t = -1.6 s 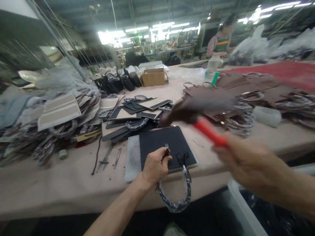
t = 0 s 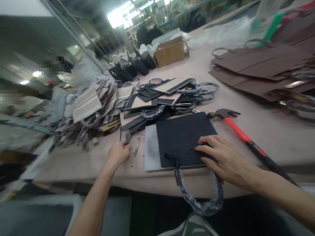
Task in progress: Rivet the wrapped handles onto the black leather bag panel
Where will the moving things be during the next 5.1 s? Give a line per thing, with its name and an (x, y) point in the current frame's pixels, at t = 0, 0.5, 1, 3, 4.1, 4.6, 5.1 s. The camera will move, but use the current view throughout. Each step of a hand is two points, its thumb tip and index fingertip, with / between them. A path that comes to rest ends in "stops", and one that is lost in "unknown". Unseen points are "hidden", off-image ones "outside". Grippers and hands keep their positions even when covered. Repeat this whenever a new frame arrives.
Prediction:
red-handled claw hammer: (245, 138) (245, 138) (245, 138) (248, 138) hidden hidden (241, 125)
flat dark metal punch: (127, 139) (129, 143) (130, 148) stops
thin silver rivet-setting rod: (137, 146) (138, 139) (161, 141) (187, 148) hidden hidden (186, 145)
left hand: (127, 145)/(127, 147) (139, 143)/(137, 144) (163, 136)/(156, 129) (189, 147)/(191, 149) unknown
right hand: (203, 155)/(195, 151) (201, 154)/(194, 149) (202, 156)/(194, 150) (265, 152)/(281, 162) unknown

